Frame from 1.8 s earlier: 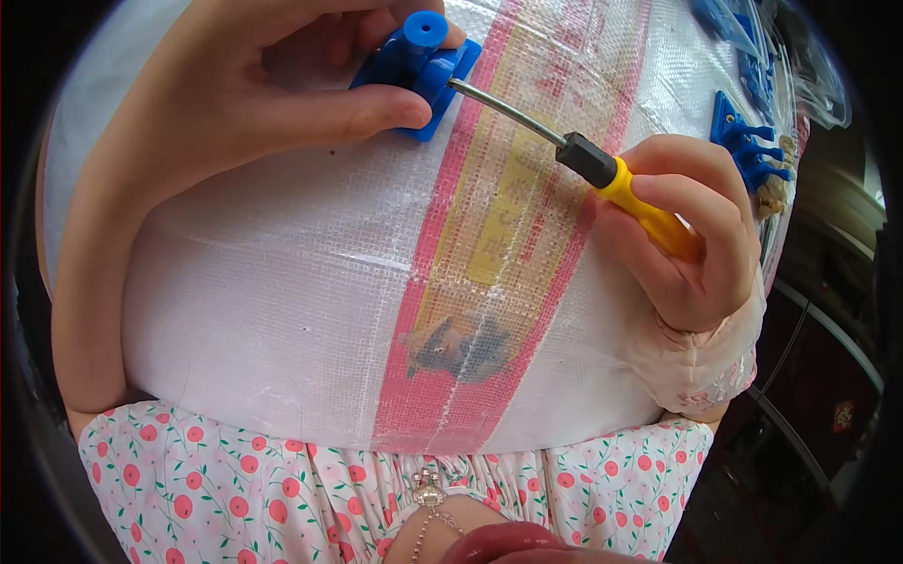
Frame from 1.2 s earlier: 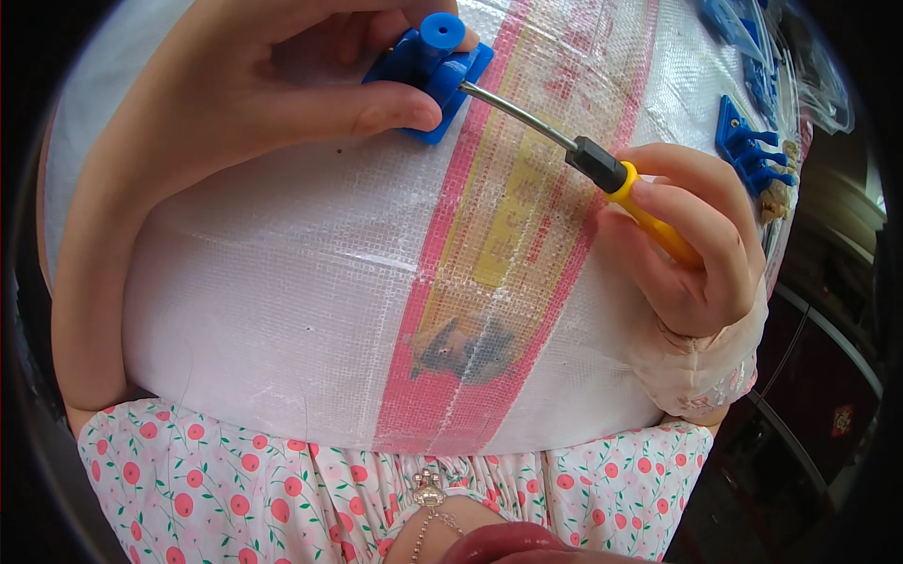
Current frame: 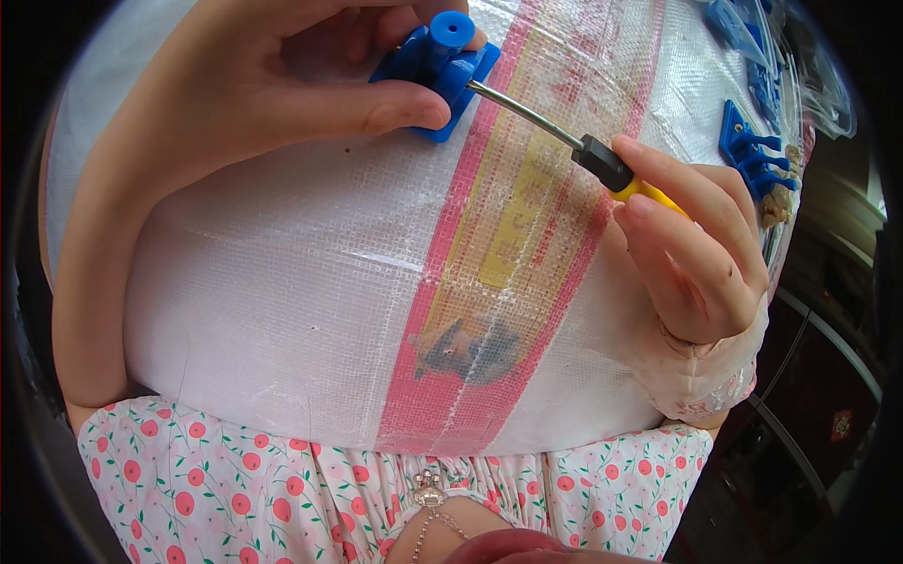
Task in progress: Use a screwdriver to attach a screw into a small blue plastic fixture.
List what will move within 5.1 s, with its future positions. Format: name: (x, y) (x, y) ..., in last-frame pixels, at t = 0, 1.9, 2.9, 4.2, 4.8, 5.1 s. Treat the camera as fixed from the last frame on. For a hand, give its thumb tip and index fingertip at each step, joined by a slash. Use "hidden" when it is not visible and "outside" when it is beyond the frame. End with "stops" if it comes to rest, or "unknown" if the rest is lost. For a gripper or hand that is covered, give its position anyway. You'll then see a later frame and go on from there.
yellow and black screwdriver: (602, 164) (615, 161) (605, 152) (609, 146) (609, 170) (610, 173)
left hand: (425, 151)/(445, 69) (425, 139)/(451, 65) (412, 142)/(435, 69) (412, 138)/(436, 66) (435, 163)/(450, 85) (429, 167)/(447, 85)
right hand: (624, 213)/(631, 196) (633, 215)/(679, 183) (648, 211)/(660, 168) (636, 201)/(660, 168) (636, 226)/(665, 201) (639, 228)/(666, 192)

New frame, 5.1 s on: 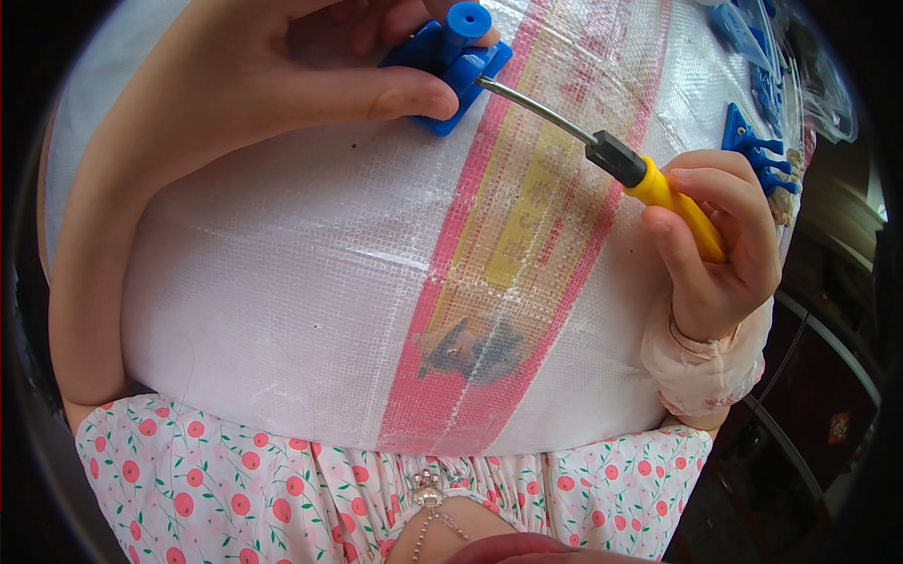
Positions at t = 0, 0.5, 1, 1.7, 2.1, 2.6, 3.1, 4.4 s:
blue plastic fixture with cylindrical post: (451, 70) (460, 64) (453, 59) (435, 52) (451, 52) stops
left hand: (435, 145)/(455, 66) (455, 137)/(467, 64) (436, 128)/(455, 58) (438, 127)/(453, 54) (447, 127)/(462, 52) (432, 124)/(448, 54) (441, 124)/(451, 55) (441, 125)/(457, 53)
right hand: (644, 214)/(671, 176) (632, 208)/(690, 186) (623, 217)/(678, 189) (645, 202)/(695, 169) (626, 200)/(675, 163) (636, 210)/(698, 160) (624, 204)/(674, 178) (630, 200)/(656, 155)

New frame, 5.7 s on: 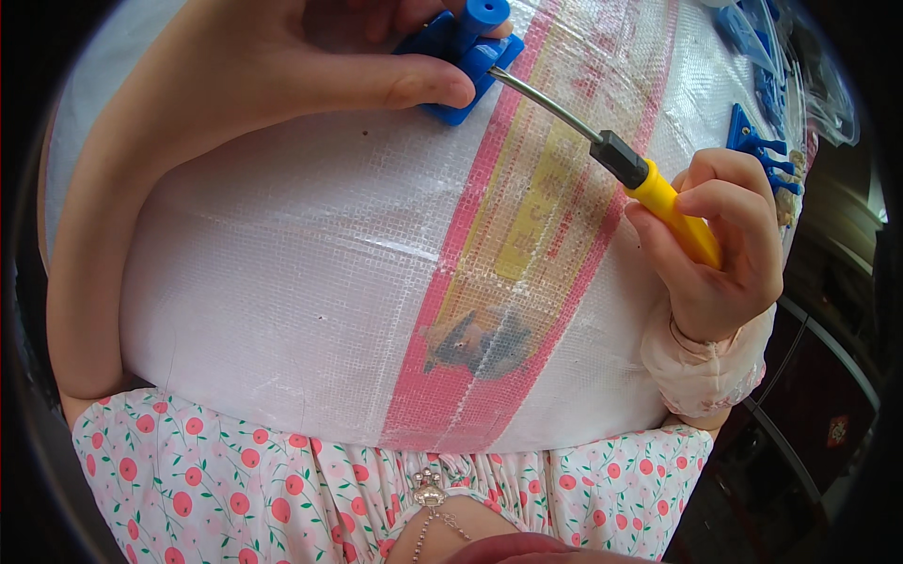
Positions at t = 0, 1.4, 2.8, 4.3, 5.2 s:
left hand: (457, 131)/(469, 59) (463, 140)/(474, 68) (448, 130)/(462, 64) (429, 111)/(466, 41) (436, 106)/(468, 40)
right hand: (631, 214)/(677, 198) (645, 213)/(669, 179) (632, 213)/(667, 183) (616, 213)/(655, 186) (630, 222)/(650, 193)

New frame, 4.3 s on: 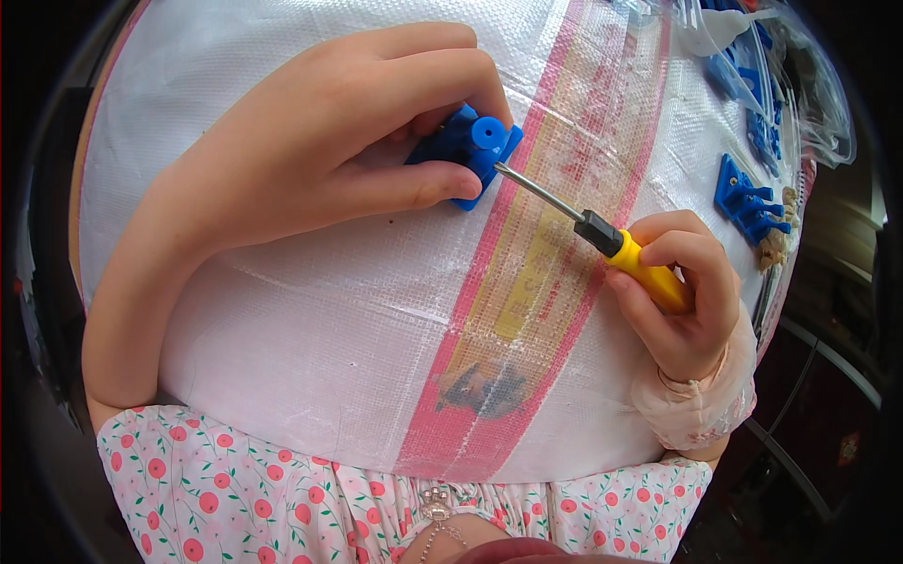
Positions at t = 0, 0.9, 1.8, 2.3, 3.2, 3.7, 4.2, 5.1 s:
left hand: (448, 194)/(479, 132) (453, 190)/(481, 131) (460, 191)/(491, 128) (473, 203)/(490, 143) (449, 191)/(485, 130) (444, 199)/(473, 131) (459, 210)/(465, 149) (452, 200)/(481, 134)
right hand: (607, 275)/(638, 253) (619, 282)/(633, 261) (628, 277)/(641, 248) (651, 284)/(646, 253) (629, 278)/(640, 251) (612, 285)/(619, 263) (613, 288)/(617, 265) (615, 276)/(629, 256)

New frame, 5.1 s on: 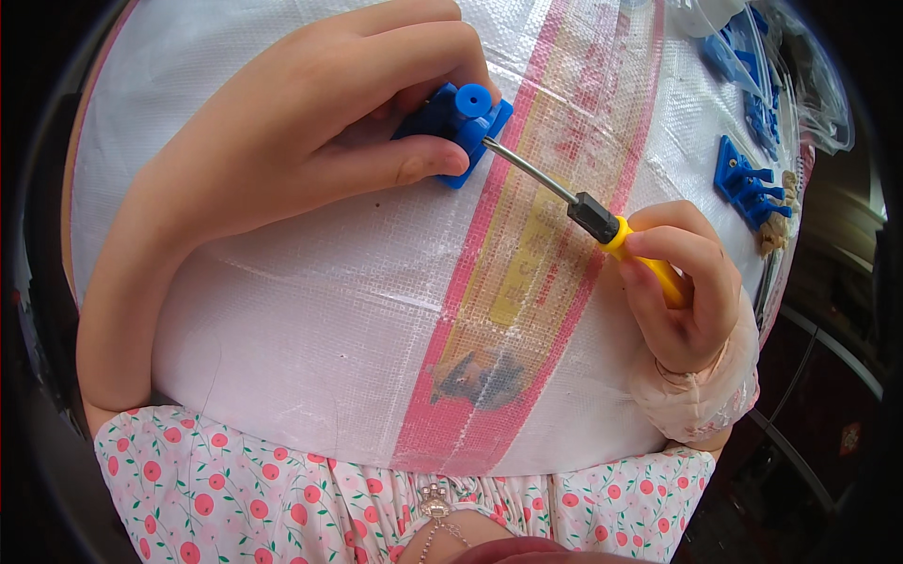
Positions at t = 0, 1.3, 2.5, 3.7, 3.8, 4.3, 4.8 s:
yellow and black screwdriver: (594, 219) (601, 212) (642, 225) (610, 181) (610, 183) stops
left hand: (440, 183)/(468, 113) (461, 186)/(465, 123) (448, 166)/(473, 105) (454, 179)/(473, 113) (457, 181)/(472, 116) stops
right hand: (613, 259)/(628, 237) (628, 261)/(628, 201) (659, 215)/(647, 186) (631, 219)/(645, 174) stops

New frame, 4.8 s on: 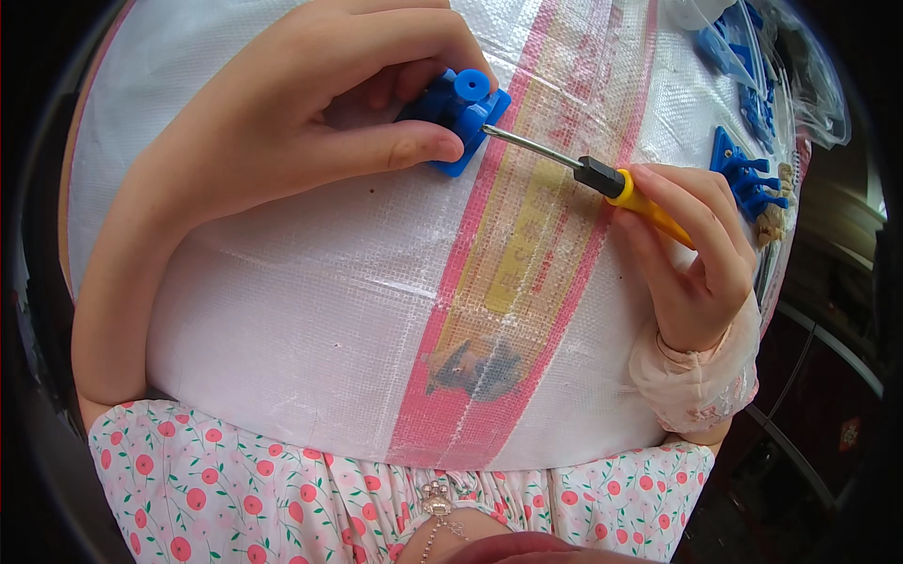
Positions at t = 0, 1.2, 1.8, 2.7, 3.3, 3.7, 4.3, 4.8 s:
yellow and black screwdriver: (600, 178) (603, 197) (603, 198) (599, 192) (600, 194) (599, 198) (607, 194) (607, 194)
left hand: (451, 175)/(477, 104) (423, 162)/(451, 115) (423, 154)/(454, 107) (433, 164)/(467, 108) (436, 164)/(472, 106) (434, 161)/(468, 106) (430, 159)/(465, 102) (424, 158)/(460, 102)
right hand: (624, 214)/(633, 166) (616, 243)/(642, 209) (629, 255)/(607, 240) (621, 232)/(621, 202) (618, 233)/(641, 197) (618, 241)/(636, 210) (616, 238)/(644, 209) (620, 240)/(649, 214)

